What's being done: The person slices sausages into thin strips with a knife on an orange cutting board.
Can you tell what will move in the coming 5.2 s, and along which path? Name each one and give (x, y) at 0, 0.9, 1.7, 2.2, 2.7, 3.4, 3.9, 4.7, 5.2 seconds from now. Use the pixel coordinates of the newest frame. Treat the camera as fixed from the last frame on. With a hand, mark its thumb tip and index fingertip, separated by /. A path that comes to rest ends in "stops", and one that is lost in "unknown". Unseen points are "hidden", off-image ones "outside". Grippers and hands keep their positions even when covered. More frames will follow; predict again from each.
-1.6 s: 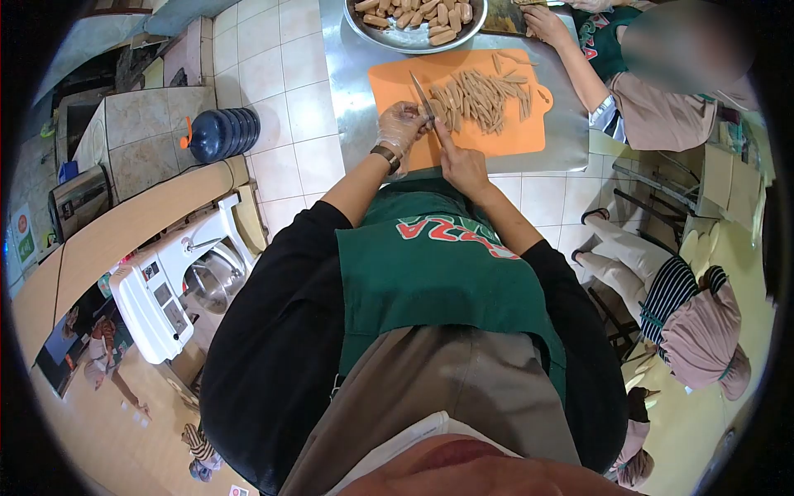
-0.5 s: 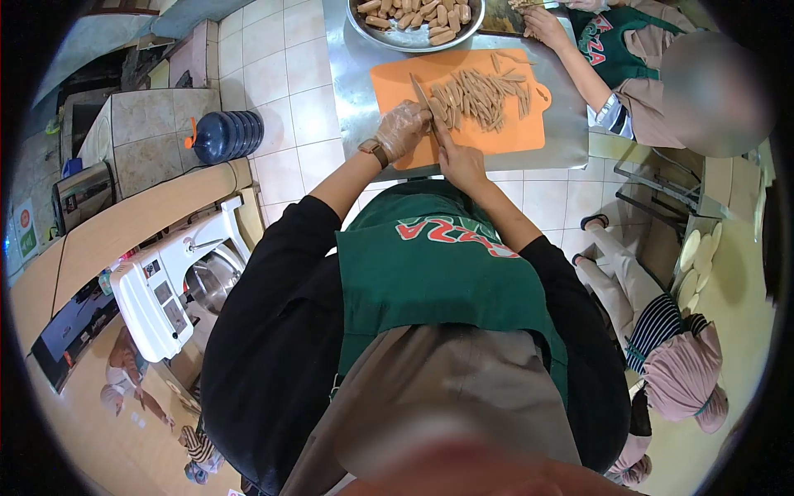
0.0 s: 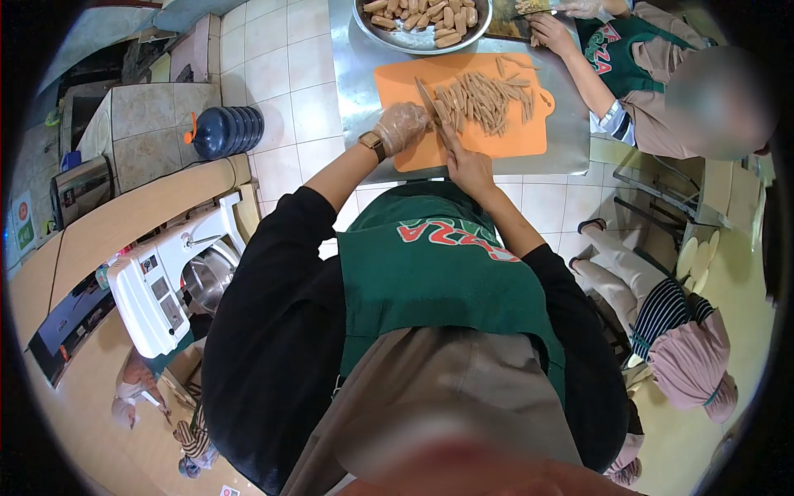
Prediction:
kitchen knife: (433, 114) (434, 118) (428, 111) (436, 125) (489, 128) (482, 133) (473, 124) (488, 118) (481, 122)
bunch of thick sausage slices: (448, 105) (448, 105) (448, 105) (448, 105) (449, 102) (415, 83) (420, 81) (421, 90) (421, 90)
sausage piece: hidden hidden hidden hidden hidden (451, 89) (459, 99) (473, 114) (472, 115)
left hand: (421, 129)/(419, 125) (432, 118)/(424, 117) (430, 119)/(424, 116) (427, 116)/(422, 111) (447, 132)/(459, 118) (425, 110)/(425, 105) (451, 95)/(452, 87) (471, 115)/(471, 109) (475, 114)/(470, 111)
right hand: (450, 158)/(448, 120) (450, 167)/(451, 128) (444, 154)/(440, 119) (454, 166)/(448, 134) (490, 166)/(500, 134) (489, 167)/(492, 138) (485, 169)/(487, 134) (493, 157)/(499, 122) (486, 167)/(493, 131)

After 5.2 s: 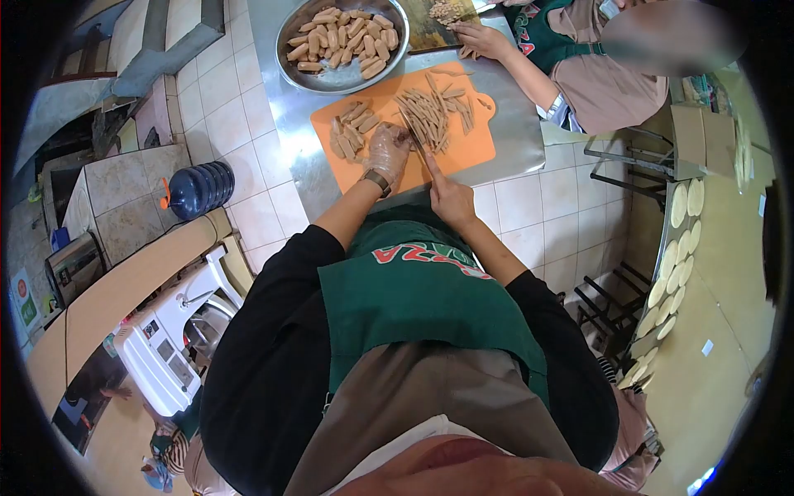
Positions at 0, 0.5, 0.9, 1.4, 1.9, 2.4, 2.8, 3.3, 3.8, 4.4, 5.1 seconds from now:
sausage piece: hidden hidden hidden hidden hidden (391, 165) (402, 147) (406, 141) stops
left hand: (412, 139)/(407, 136) (408, 140)/(405, 135) (408, 141)/(405, 138) (406, 141)/(403, 138) (405, 142)/(403, 138) (383, 162)/(384, 155) (407, 138)/(403, 138) (408, 143)/(405, 138) (406, 140)/(406, 136) stops

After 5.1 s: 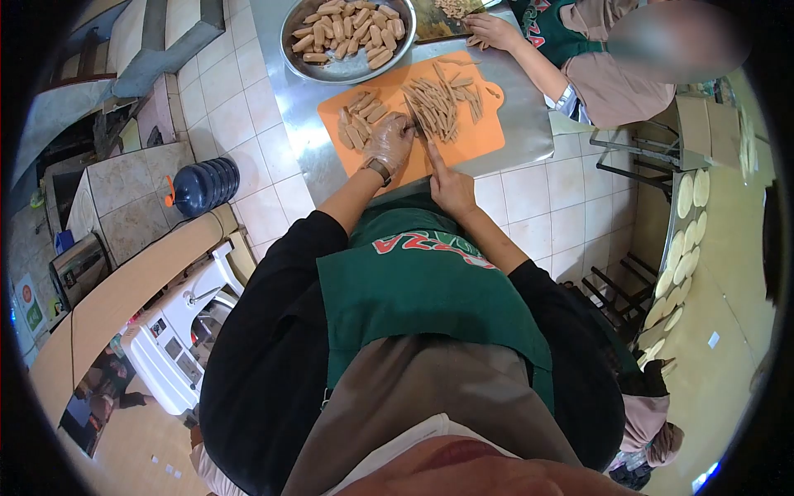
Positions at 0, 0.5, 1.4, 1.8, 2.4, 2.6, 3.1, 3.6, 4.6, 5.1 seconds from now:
left hand: (412, 128)/(410, 127) (410, 128)/(409, 125) (406, 137)/(417, 124) (411, 136)/(412, 131) (408, 132)/(408, 130) (408, 132)/(408, 130) (407, 133)/(407, 130) (407, 134)/(405, 132) (375, 135)/(373, 103) (386, 127)/(390, 119)

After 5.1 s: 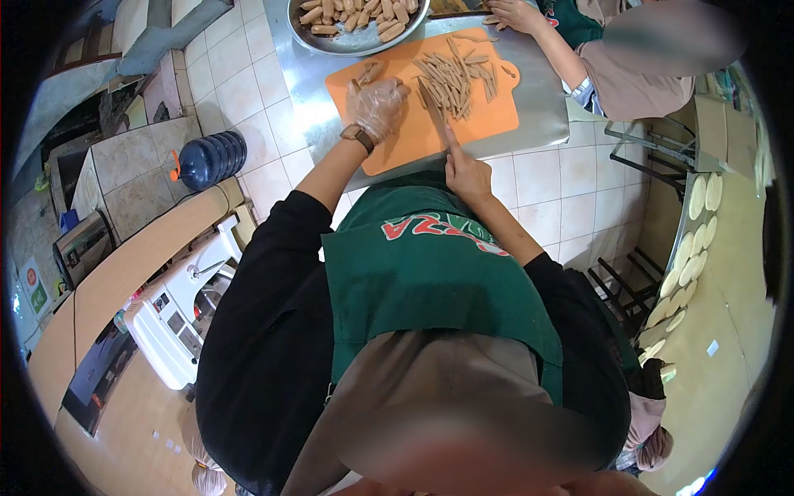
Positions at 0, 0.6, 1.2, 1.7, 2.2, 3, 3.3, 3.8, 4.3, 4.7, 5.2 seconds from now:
kitchen knife: (435, 115) (440, 126) (422, 117) (421, 113) (409, 100) (410, 105) (428, 125) (417, 120) (434, 94) (422, 95) (434, 112)
sausage piece: (403, 91) (415, 116) (415, 113) (415, 112) (413, 112) (413, 112) (414, 114) hidden hidden hidden hidden
sausage piece: hidden hidden hidden hidden hidden hidden hidden hidden (404, 88) (387, 90) (387, 81)
left hand: (396, 101)/(401, 93) (415, 120)/(414, 117) (410, 114)/(411, 109) (410, 113)/(410, 110) (410, 114)/(410, 112) (410, 115)/(408, 112) (409, 115)/(409, 112) (375, 81)/(376, 74) (415, 96)/(407, 84) (396, 97)/(391, 86) (404, 114)/(408, 109)
right hand: (450, 158)/(451, 124) (454, 160)/(454, 125) (446, 161)/(438, 126) (445, 159)/(435, 122) (434, 146)/(424, 111) (435, 151)/(427, 115) (446, 162)/(444, 129) (443, 157)/(433, 127) (451, 139)/(449, 104) (440, 135)/(437, 102) (450, 153)/(451, 119)

